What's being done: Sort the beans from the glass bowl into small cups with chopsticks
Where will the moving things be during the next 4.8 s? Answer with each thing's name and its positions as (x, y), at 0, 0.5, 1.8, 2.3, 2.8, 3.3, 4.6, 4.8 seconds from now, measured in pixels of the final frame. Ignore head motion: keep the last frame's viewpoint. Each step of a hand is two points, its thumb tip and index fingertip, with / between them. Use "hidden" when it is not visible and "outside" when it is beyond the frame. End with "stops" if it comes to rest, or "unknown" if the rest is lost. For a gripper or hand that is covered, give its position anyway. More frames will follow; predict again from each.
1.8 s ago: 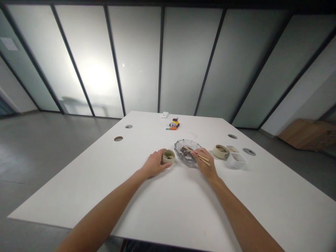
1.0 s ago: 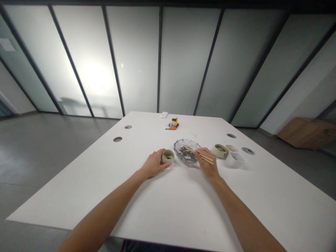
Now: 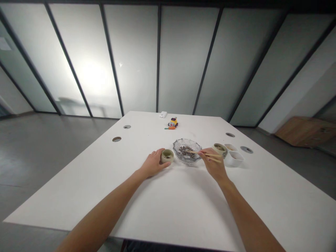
right hand: (199, 152)/(198, 155) (199, 152)/(198, 155) (194, 154)/(193, 157) (194, 155)/(192, 157) (193, 155)/(191, 157) (195, 154)/(193, 156) (197, 153)/(195, 156) (202, 150)/(200, 153)

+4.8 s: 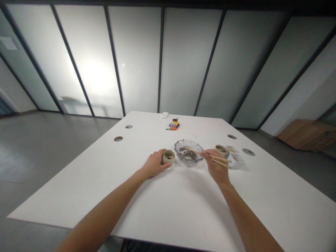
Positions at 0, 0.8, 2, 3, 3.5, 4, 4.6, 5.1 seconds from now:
pair of wooden chopsticks: (208, 156) (210, 157) (213, 155) (205, 158) (205, 158) (202, 159) stops
right hand: (203, 152)/(201, 155) (203, 153)/(203, 158) (208, 150)/(206, 154) (198, 155)/(197, 158) (197, 155)/(196, 159) (195, 156)/(194, 159) stops

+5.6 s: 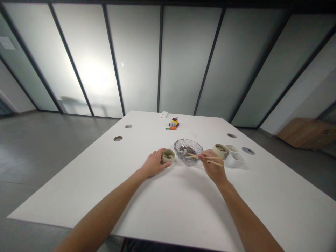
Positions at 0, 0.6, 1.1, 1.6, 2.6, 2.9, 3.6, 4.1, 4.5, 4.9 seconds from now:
right hand: (199, 155)/(198, 159) (197, 156)/(196, 159) (197, 155)/(196, 159) (205, 150)/(201, 154) (201, 153)/(199, 155) (199, 153)/(197, 154) (202, 151)/(200, 154) (200, 151)/(197, 154) (204, 151)/(201, 154) (201, 152)/(199, 154)

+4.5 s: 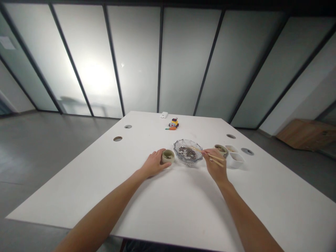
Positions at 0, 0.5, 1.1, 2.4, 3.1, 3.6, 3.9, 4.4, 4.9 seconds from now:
pair of wooden chopsticks: (208, 155) (205, 155) (206, 155) (211, 156) (205, 155) (203, 156) (203, 156) stops
right hand: (203, 152)/(201, 154) (200, 152)/(199, 155) (202, 152)/(200, 155) (204, 150)/(201, 153) (200, 152)/(198, 155) (199, 153)/(197, 154) (198, 153)/(196, 155) (195, 154)/(194, 156) (195, 155)/(194, 157)

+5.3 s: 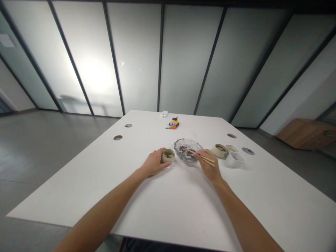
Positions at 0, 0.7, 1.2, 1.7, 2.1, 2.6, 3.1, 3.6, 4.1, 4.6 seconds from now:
pair of wooden chopsticks: (202, 156) (199, 156) (207, 154) (204, 155) (200, 155) (199, 155) (198, 156) (197, 156) (208, 153) (202, 156)
right hand: (195, 154)/(194, 157) (193, 154)/(192, 157) (200, 150)/(198, 153) (198, 152)/(196, 154) (196, 153)/(194, 156) (194, 153)/(193, 155) (194, 154)/(193, 156) (192, 156)/(190, 158) (206, 147)/(201, 151) (197, 153)/(194, 155)

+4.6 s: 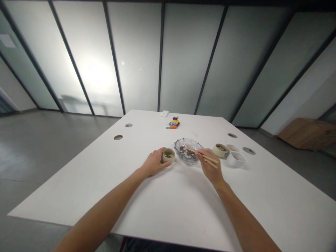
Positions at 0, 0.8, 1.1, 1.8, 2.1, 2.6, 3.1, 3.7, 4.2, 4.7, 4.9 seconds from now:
right hand: (197, 153)/(195, 155) (194, 153)/(192, 154) (193, 154)/(192, 155) (201, 148)/(199, 151) (201, 149)/(198, 152) (194, 153)/(193, 155) (197, 152)/(195, 154) (196, 152)/(195, 154) (195, 152)/(195, 154) (204, 147)/(200, 150) (201, 149)/(197, 152)

